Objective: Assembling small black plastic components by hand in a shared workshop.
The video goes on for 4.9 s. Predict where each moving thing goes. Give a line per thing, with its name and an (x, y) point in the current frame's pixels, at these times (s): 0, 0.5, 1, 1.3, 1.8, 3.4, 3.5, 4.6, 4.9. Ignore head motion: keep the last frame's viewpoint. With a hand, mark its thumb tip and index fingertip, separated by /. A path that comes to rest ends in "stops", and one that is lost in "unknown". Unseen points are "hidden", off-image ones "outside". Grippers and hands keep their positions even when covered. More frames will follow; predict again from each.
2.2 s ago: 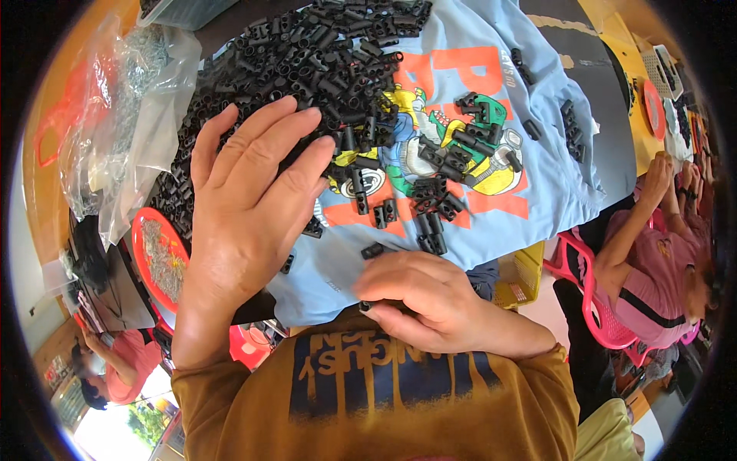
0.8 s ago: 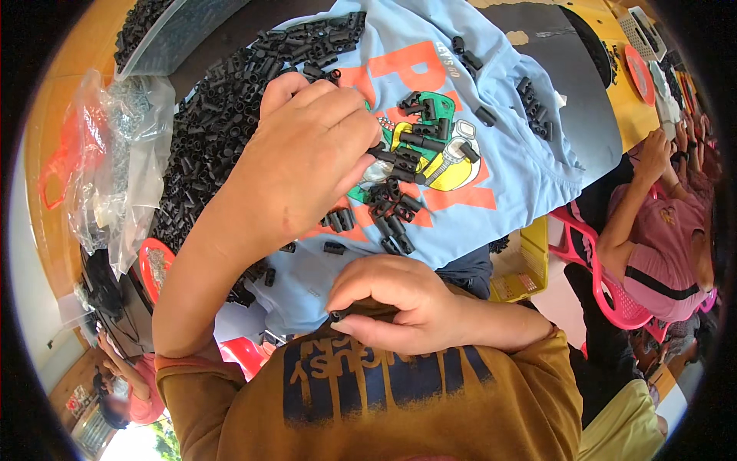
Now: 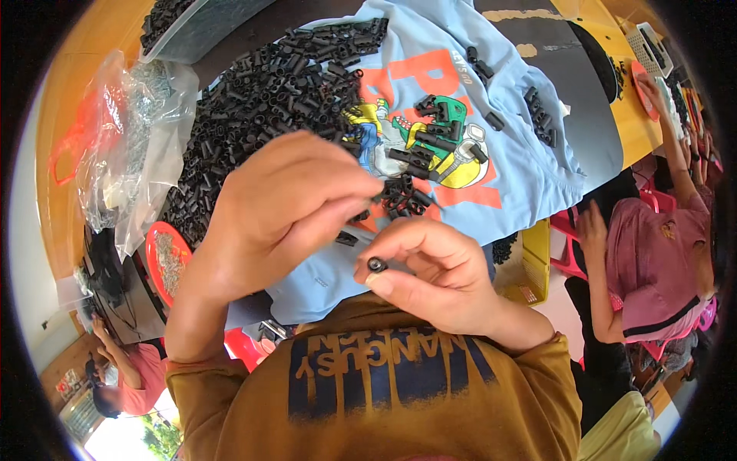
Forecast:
black plastic barrel: (377, 265) (376, 258) (376, 261) hidden hidden (349, 257) (350, 219) hidden hidden
left hand: (349, 202)/(368, 182) (343, 264)/(366, 239) (351, 277)/(375, 240) (354, 277)/(374, 234) (360, 265)/(343, 225) (365, 276)/(323, 211) (363, 280)/(308, 207) (347, 260)/(354, 238) (365, 208)/(379, 177)
right hand: (376, 285)/(366, 261) (372, 277)/(372, 250) (373, 277)/(375, 256) (371, 278)/(365, 263) (356, 274)/(339, 261) (364, 264)/(341, 255) (358, 229)/(342, 205) (519, 123)/(517, 102) (533, 171)/(534, 156)

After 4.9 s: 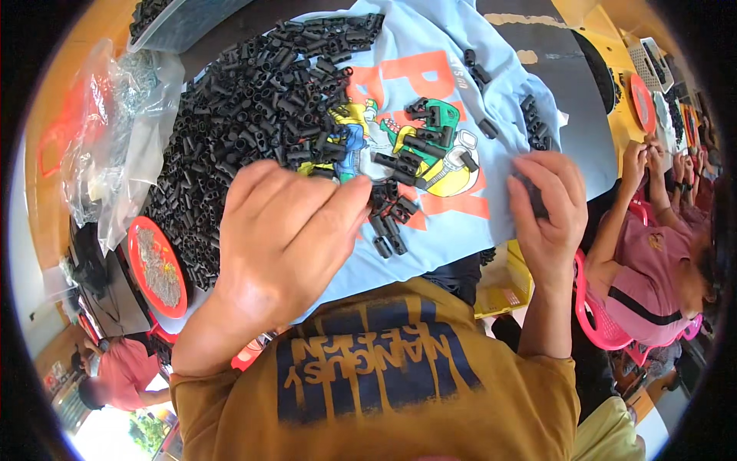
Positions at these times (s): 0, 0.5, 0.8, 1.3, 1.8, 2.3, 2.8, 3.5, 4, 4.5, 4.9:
black plastic barrel: hidden hidden hidden (429, 221) (478, 211) (482, 214) (480, 221) (373, 252) (301, 270) (280, 282) (221, 302)
left hand: (346, 213)/(361, 184) (368, 177)/(373, 159) (363, 174)/(374, 156) (388, 229)/(415, 209) (415, 106)/(414, 92) (416, 114)/(411, 106) (395, 103)/(399, 88) (241, 303)/(267, 298) (171, 284)/(165, 280) (162, 272)/(157, 268) (197, 315)/(183, 307)
right hand: (523, 180)/(525, 166) (524, 181)/(528, 166) (524, 187)/(532, 173) (427, 240)/(414, 199) (483, 227)/(469, 186) (487, 234)/(477, 196) (471, 237)/(470, 207) (373, 266)/(373, 238) (290, 287)/(306, 252) (279, 297)/(277, 270) (231, 321)/(217, 302)

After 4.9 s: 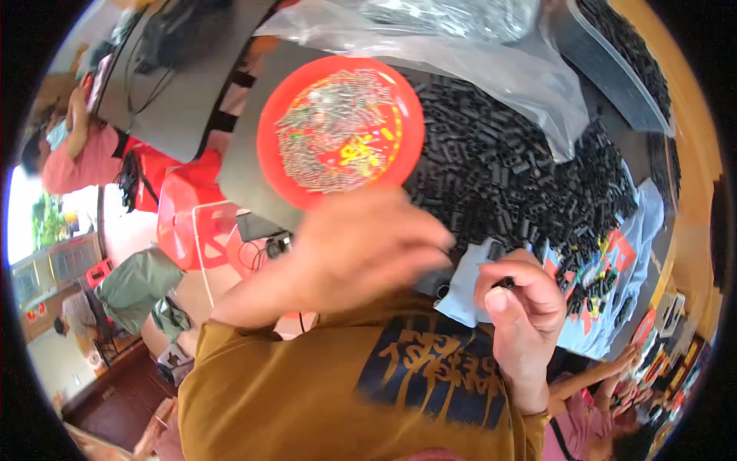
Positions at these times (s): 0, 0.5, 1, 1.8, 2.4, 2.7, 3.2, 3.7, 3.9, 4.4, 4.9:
black plastic barrel: (503, 284) (486, 323) (465, 364) (485, 360) (506, 353) (542, 348) (536, 315) (545, 305) (546, 304) (553, 304) (561, 303)
small black plastic plunger: hidden hidden hidden hidden (479, 339) (500, 314) hidden hidden hidden hidden (545, 305)
small metal spring: hidden hidden (443, 368) (482, 365) (506, 353) (541, 348) (536, 315) hidden hidden hidden hidden
left hand: (429, 257)/(433, 238) (466, 329)/(488, 314) (430, 363)/(445, 363) (469, 358)/(491, 360) (474, 362)/(525, 324) (498, 335)/(540, 275) (500, 308)/(567, 259) (506, 324)/(560, 330) (512, 329)/(559, 331) (519, 325)/(583, 296) (528, 313)/(561, 290)
right hand: (483, 302)/(488, 275) (501, 315)/(479, 305) (445, 368)/(441, 359) (466, 365)/(476, 355) (488, 360)/(500, 349) (520, 347)/(536, 338) (516, 320)/(530, 303) (527, 314)/(532, 299) (527, 317)/(529, 305) (538, 309)/(539, 299) (539, 312)/(542, 298)

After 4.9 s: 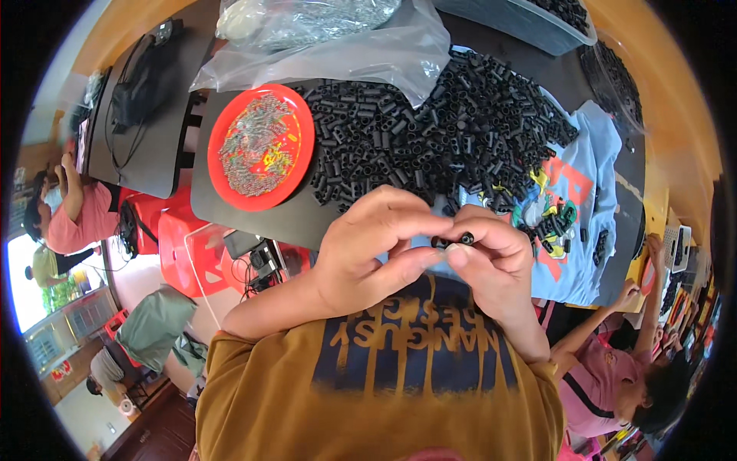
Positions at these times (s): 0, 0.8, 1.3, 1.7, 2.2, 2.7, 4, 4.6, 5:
black plastic barrel: (466, 239) (460, 246) (465, 277) hidden hidden hidden hidden (439, 254) (456, 246)
left hand: (429, 256)/(447, 223) (436, 249)/(472, 223) (438, 277)/(472, 261) (468, 323)/(443, 313) (437, 325)/(437, 317) (435, 306)/(430, 290) (404, 296)/(436, 292) (414, 246)/(435, 240) (427, 232)/(447, 227)
right hand: (443, 253)/(438, 237) (448, 259)/(457, 239) (449, 298)/(442, 287) (462, 334)/(448, 330) (453, 322)/(443, 320) (439, 291)/(437, 282) (424, 313)/(406, 305) (438, 271)/(442, 259) (460, 268)/(469, 257)

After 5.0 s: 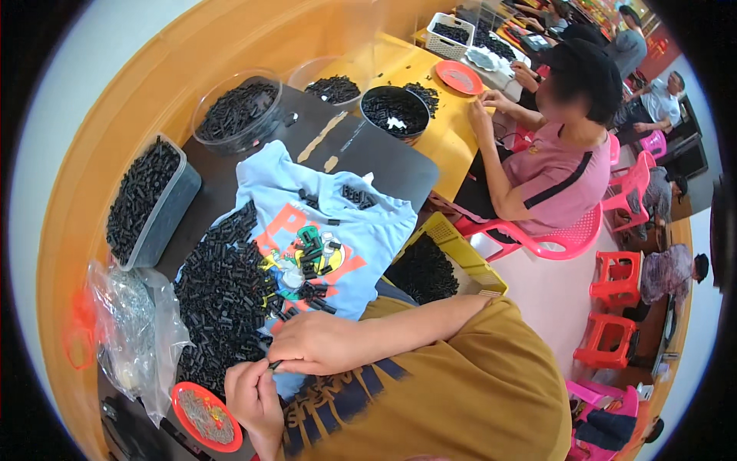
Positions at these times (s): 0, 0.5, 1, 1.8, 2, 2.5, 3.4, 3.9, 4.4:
black plastic barrel: (275, 364) (281, 361) (288, 356) (284, 351) (284, 350) hidden hidden (269, 359) hidden
left hand: (265, 375)/(262, 365) (295, 389)/(292, 372) (284, 362)/(279, 342) (274, 361)/(265, 343) (275, 363)/(263, 341) (292, 364)/(268, 337) (282, 355)/(252, 338) (281, 354)/(261, 341) (302, 321)/(291, 296)
right hand: (284, 373)/(284, 361) (307, 384)/(308, 395) (293, 353)/(292, 371) (295, 358)/(277, 346) (294, 357)/(274, 345) (294, 357)/(277, 350) (274, 359)/(269, 362) (278, 361)/(281, 371) (304, 322)/(296, 333)

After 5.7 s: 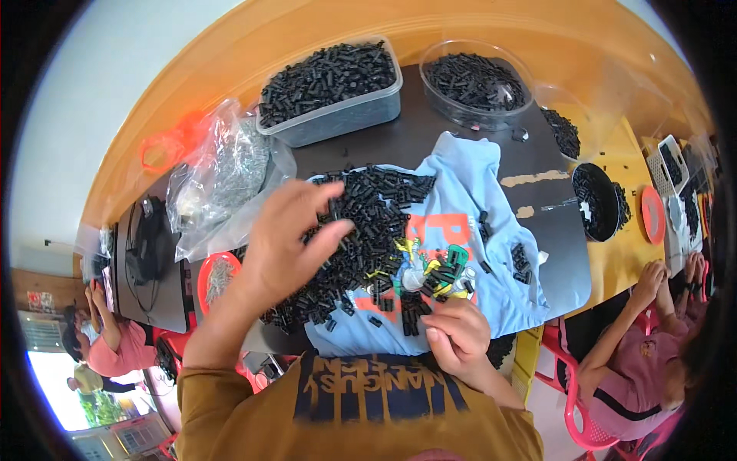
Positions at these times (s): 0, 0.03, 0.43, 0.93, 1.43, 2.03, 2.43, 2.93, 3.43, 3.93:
clear plastic bag of springs: (228, 175) (228, 175) (228, 175) (228, 175) (228, 175) (246, 183) stops
small white cup: (187, 202) (187, 202) (187, 202) (187, 202) (187, 202) (187, 202) (187, 202) (192, 197) (198, 173) (191, 177)
left hand: (345, 240)/(343, 199) (339, 227)/(337, 186) (318, 80)/(315, 64) (380, 247)/(382, 221) (178, 173)/(163, 164) (293, 170)/(264, 142) (270, 169)/(254, 142) (202, 198)/(180, 188) (204, 176)/(189, 162) (198, 182)/(179, 162)
right hand: (425, 326)/(427, 316) (424, 325)/(426, 317) (422, 320)/(423, 313) (431, 319)/(430, 312) (432, 312)/(431, 309) (442, 306)/(442, 303) (441, 305)/(441, 303) (422, 309)/(422, 305) (415, 311)/(418, 310) (411, 316)/(413, 312)

